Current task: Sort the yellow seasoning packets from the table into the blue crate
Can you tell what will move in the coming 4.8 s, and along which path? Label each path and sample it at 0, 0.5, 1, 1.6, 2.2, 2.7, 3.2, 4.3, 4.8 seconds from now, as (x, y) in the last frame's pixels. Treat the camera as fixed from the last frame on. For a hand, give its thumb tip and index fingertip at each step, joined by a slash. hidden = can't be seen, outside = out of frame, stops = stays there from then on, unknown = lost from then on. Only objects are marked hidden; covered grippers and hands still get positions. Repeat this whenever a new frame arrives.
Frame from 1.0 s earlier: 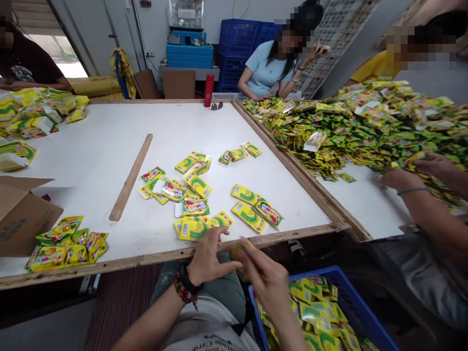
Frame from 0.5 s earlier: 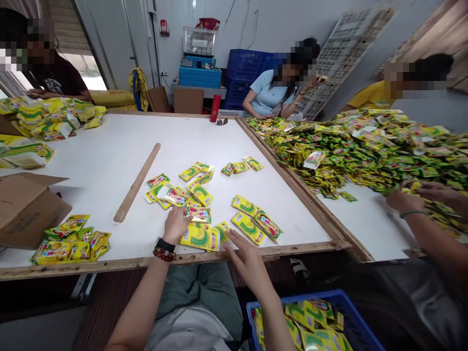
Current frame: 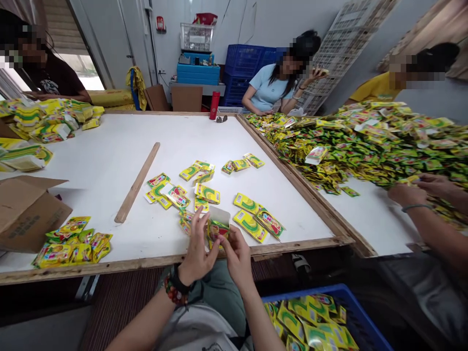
yellow seasoning packet: (218, 224) (227, 251) (224, 249) (225, 252) (220, 247) (226, 252) (223, 249) hidden hidden
yellow seasoning packet: (187, 222) (187, 222) (187, 222) (187, 222) (187, 222) (187, 222) (187, 222) (223, 249) (219, 252)
left hand: (216, 236)/(208, 213) (230, 257)/(222, 239) (232, 256)/(222, 231) (228, 260)/(224, 244) (229, 259)/(222, 242) (233, 265)/(224, 242) (230, 267)/(228, 241) (229, 257)/(220, 239) (228, 260)/(218, 237)
right hand: (221, 235)/(222, 225) (225, 245)/(227, 242) (217, 250)/(216, 236) (220, 256)/(216, 237) (220, 252)/(213, 233) (221, 256)/(220, 238) (230, 262)/(224, 241) (222, 242)/(218, 225) (216, 249)/(211, 234)

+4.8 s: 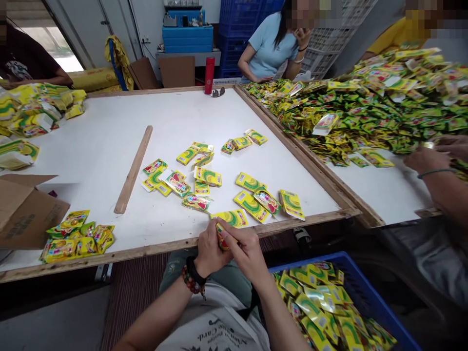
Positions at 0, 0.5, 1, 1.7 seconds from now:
yellow seasoning packet: (197, 202) (197, 200) (223, 223) (221, 233)
left hand: (233, 242)/(221, 220) (201, 211)/(216, 201) (226, 230)/(212, 206) (231, 241)/(223, 218)
right hand: (220, 234)/(213, 219) (309, 274)/(312, 271) (228, 229)/(214, 228) (221, 230)/(218, 217)

